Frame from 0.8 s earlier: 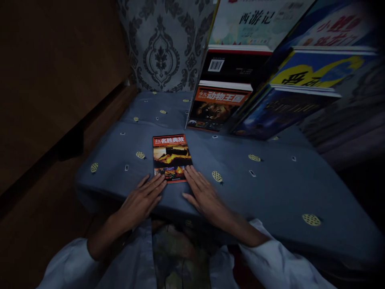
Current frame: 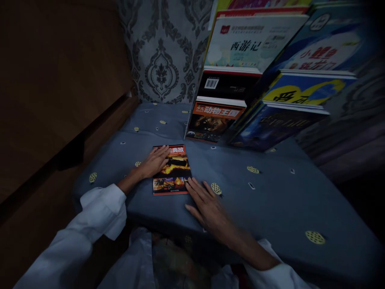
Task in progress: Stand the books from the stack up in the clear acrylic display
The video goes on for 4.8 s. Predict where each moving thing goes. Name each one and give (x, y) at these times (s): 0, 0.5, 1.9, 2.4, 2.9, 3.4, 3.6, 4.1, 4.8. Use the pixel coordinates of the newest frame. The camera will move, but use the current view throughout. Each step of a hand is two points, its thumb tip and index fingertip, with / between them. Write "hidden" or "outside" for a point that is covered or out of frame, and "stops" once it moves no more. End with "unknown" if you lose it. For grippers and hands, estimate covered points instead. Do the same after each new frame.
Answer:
red and black paperback book: (171, 169) (173, 169) (171, 170) (172, 168) (171, 170) (173, 164) (176, 142) (177, 171) (178, 171)
left hand: (167, 159)/(171, 150) (165, 157)/(170, 148) (166, 160)/(167, 150) (180, 192)/(180, 172) (159, 153)/(155, 146) (164, 146)/(165, 146) (164, 132)/(168, 132) (159, 184)/(175, 172) (163, 160)/(167, 152)
right hand: (186, 203)/(181, 182) (169, 164)/(164, 154) (190, 197)/(185, 178) (190, 193)/(184, 178) (187, 171)/(182, 164) (187, 163)/(186, 159) (192, 150)/(189, 147) (196, 173)/(183, 169) (184, 164)/(182, 154)

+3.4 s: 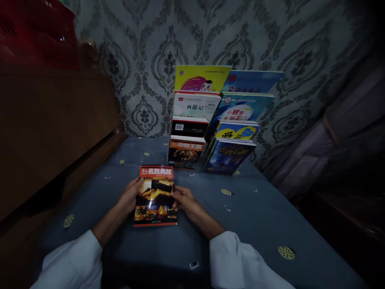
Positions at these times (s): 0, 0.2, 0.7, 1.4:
red and black paperback book: (156, 194) (157, 173) (160, 202) (162, 202)
left hand: (147, 177)/(148, 177) (146, 165)/(150, 164) (142, 218)/(158, 203) (147, 191)/(151, 183)
right hand: (168, 192)/(168, 188) (171, 179)/(168, 176) (178, 202)/(166, 198) (167, 194)/(165, 184)

